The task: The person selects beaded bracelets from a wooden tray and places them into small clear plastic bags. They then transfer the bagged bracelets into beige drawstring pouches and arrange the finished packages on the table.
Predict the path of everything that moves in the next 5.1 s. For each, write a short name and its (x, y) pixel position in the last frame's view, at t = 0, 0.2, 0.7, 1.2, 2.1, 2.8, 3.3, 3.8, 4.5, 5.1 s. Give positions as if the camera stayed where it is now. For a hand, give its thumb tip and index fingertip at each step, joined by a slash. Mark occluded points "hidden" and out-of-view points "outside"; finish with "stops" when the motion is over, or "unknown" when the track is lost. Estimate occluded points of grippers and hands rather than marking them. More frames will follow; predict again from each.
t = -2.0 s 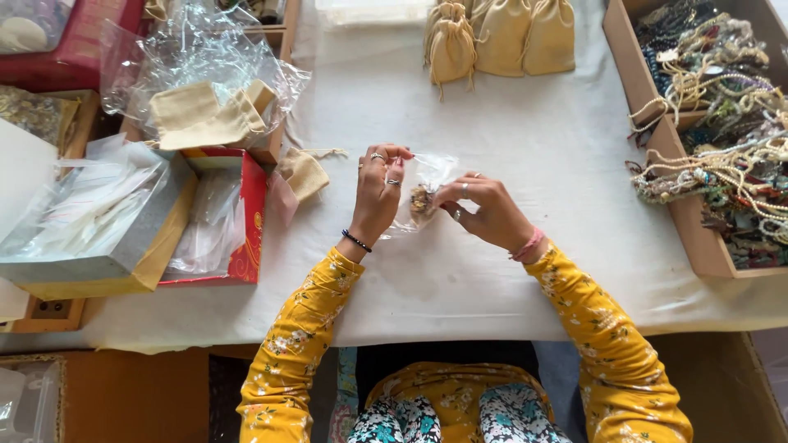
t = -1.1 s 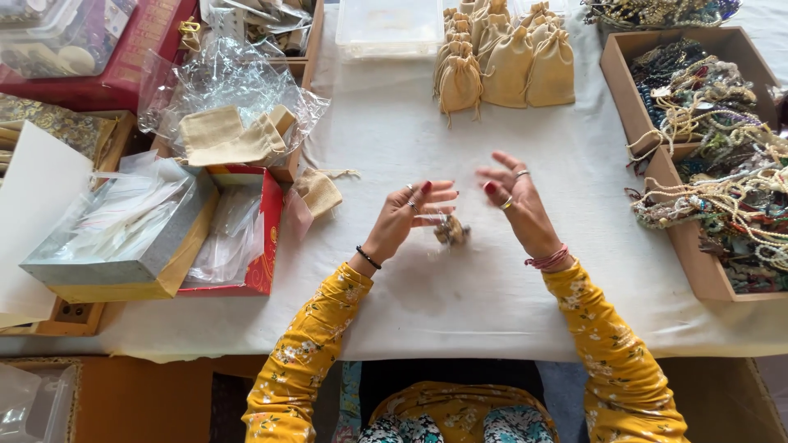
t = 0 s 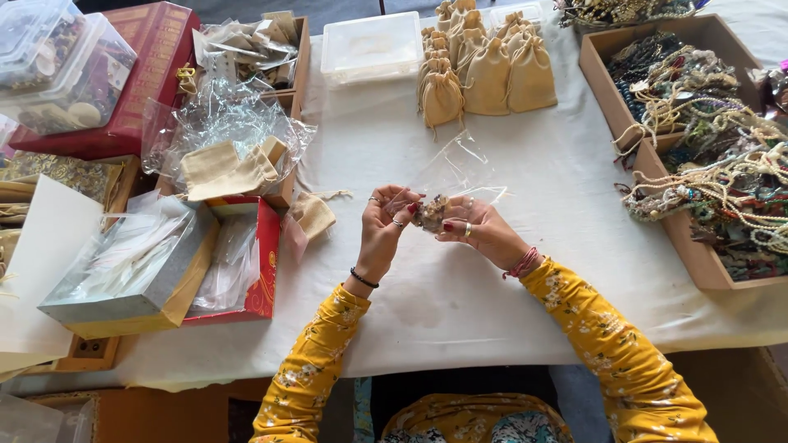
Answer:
clear plastic bag with beaded bracelet: (443, 207) (449, 207) (450, 201) (443, 216) (452, 220) (445, 225) (438, 225) (435, 243) (438, 235) (426, 218)
left hand: (413, 210)/(404, 189) (431, 226)/(425, 200) (430, 220)/(430, 196) (440, 233)/(448, 207) (429, 218)/(427, 200) (416, 205)/(422, 194) (418, 214)/(418, 190) (447, 242)/(423, 193) (400, 207)/(382, 169) (399, 196)/(408, 193)
right hand: (450, 222)/(438, 205) (458, 214)/(447, 199) (450, 225)/(454, 205) (465, 220)/(460, 199) (454, 218)/(443, 213) (468, 205)/(462, 197) (471, 205)/(469, 196) (450, 228)/(449, 221) (464, 209)/(462, 206) (453, 215)/(447, 206)

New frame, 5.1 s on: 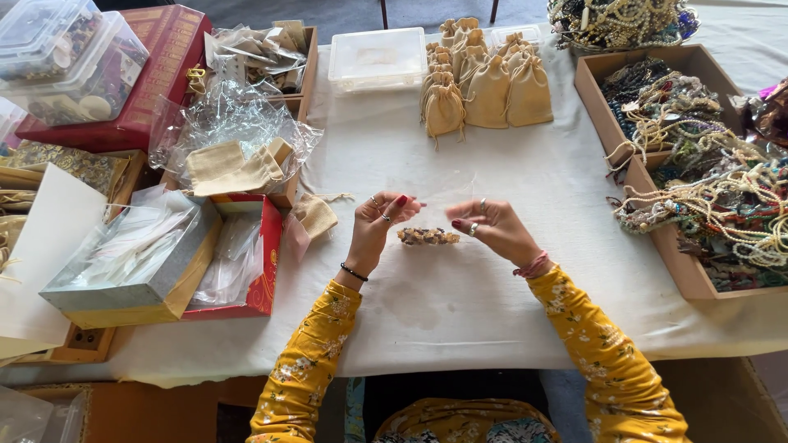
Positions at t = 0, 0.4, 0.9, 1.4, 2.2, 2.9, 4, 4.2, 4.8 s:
clear plastic bag with beaded bracelet: (430, 225) (440, 226) (436, 214) (435, 223) (441, 232) (443, 220) (443, 227) (446, 239) (427, 236)
left hand: (403, 202)/(412, 200) (420, 217)/(426, 214) (409, 202)/(418, 205) (412, 211)/(405, 209) (403, 204)/(407, 194) (410, 203)/(411, 196) (419, 218)/(418, 213) (423, 223)/(427, 223) (405, 212)/(406, 183)
right hand: (456, 223)/(450, 214) (467, 217)/(454, 211) (472, 201)/(462, 207) (462, 214)/(464, 206) (476, 211)/(470, 184) (488, 200)/(487, 184) (471, 223)/(466, 217) (465, 233)/(455, 206) (462, 237)/(440, 233)

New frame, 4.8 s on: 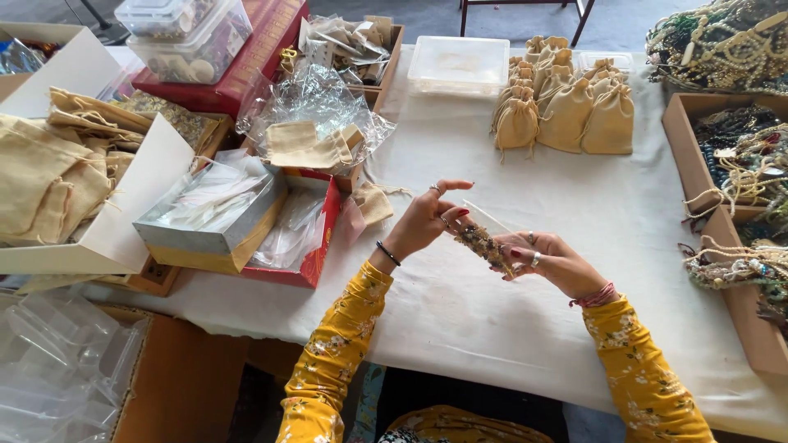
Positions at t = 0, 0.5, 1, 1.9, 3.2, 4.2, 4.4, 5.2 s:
clear plastic bag with beaded bracelet: (481, 240) (491, 230) (498, 229) (509, 234) (519, 239) hidden hidden hidden
beige drawstring pouch: (325, 149) (323, 147) (342, 108) (444, 216) (464, 203) (473, 207) (461, 219) (486, 273)
left hand: (464, 212)/(471, 185) (364, 136)/(350, 129) (326, 110)/(320, 112) (471, 215)/(470, 216) (489, 223)/(487, 218) (511, 237)/(511, 233) (497, 225)/(496, 219) (504, 255)/(506, 235)
right hand: (517, 248)/(493, 241) (512, 243)/(497, 233) (515, 243)/(501, 232) (519, 237)/(510, 235) (533, 232)/(523, 238) (522, 229)/(513, 221) (492, 266)/(498, 225) (508, 260)/(506, 247)

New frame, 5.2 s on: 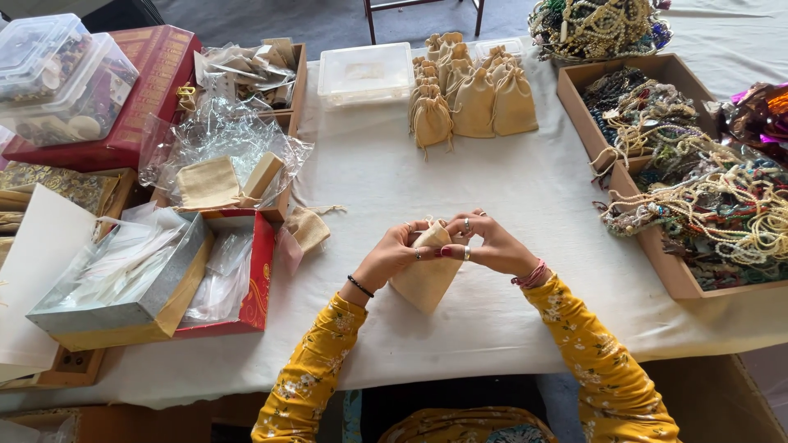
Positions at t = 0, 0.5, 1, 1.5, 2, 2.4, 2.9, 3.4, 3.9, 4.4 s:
beige drawstring pouch: (427, 271) (427, 261) (422, 242) (426, 231) (464, 182) (518, 127) (522, 122) stops
left hand: (440, 250)/(439, 230) (432, 234)/(439, 243) (393, 196)/(417, 191) (378, 197)/(397, 205) (379, 200)/(401, 196) (385, 210)/(406, 210) (383, 205)/(404, 206) (392, 207)/(409, 206) (395, 209)/(409, 208) (400, 208)/(413, 208)
right hand: (445, 253)/(442, 241) (452, 238)/(442, 235) (467, 221)/(457, 210) (473, 211)/(467, 190) (490, 203)/(480, 180) (533, 141)/(542, 128) (503, 174)/(511, 157) (682, 150)/(689, 140) (732, 165)/(739, 155) (700, 149)/(707, 151)

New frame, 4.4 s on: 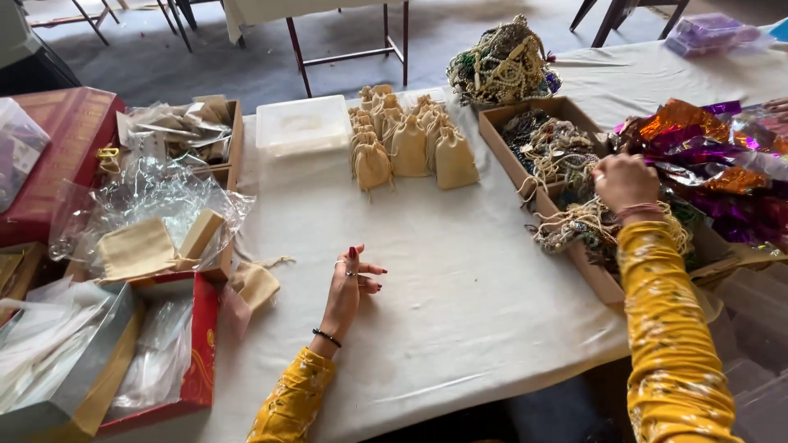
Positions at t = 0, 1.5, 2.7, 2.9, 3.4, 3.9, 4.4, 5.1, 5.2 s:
dark brown corded bracelet: hidden (376, 269) (384, 267) (380, 270) (362, 268) (365, 277) (393, 279) stops
left hand: (349, 251)/(362, 249) (363, 260)/(365, 257) (366, 272)/(374, 266) (369, 268)/(374, 261) (346, 253)/(358, 245) (357, 258)/(381, 242) (383, 282)/(391, 262) (372, 267)/(380, 269) (369, 265)/(377, 267)
right hand: (594, 175)/(600, 177) (392, 273)/(379, 254) (405, 253)/(391, 237) (405, 266)/(390, 255) (387, 262)/(389, 244) (381, 271)/(379, 265) (401, 246)/(400, 242) (398, 249)/(392, 252) (395, 254)/(388, 257)

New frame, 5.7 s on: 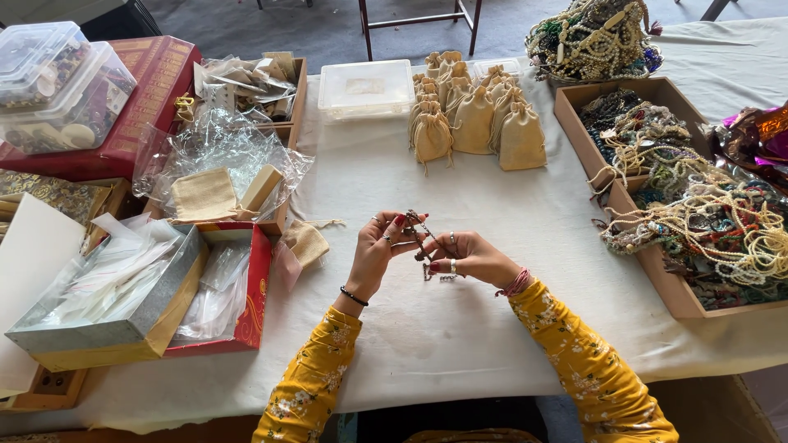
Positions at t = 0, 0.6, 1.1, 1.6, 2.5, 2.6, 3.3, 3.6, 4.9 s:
dark brown corded bracelet: (422, 242) (426, 232) (444, 236) (435, 240) (433, 242) (434, 245) (446, 254) stops
small empty clear plastic bag: (287, 265) (287, 265) (287, 265) (287, 265) (287, 265) (287, 265) (287, 265) hidden (382, 227)
left hand: (397, 218)/(408, 217) (390, 218)/(398, 217) (408, 228)/(420, 225) (408, 229)/(419, 226) (404, 223)/(417, 220) (412, 228)/(422, 226) (385, 237)/(369, 231) (310, 242)/(299, 247) (364, 221)/(372, 215)
right hand: (436, 263)/(422, 252) (449, 239)/(437, 239) (455, 225)/(429, 225) (449, 224)/(416, 231) (438, 232)/(402, 255) (444, 231)/(408, 245) (447, 237)/(426, 235) (451, 233)/(427, 238) (465, 214)/(426, 233)

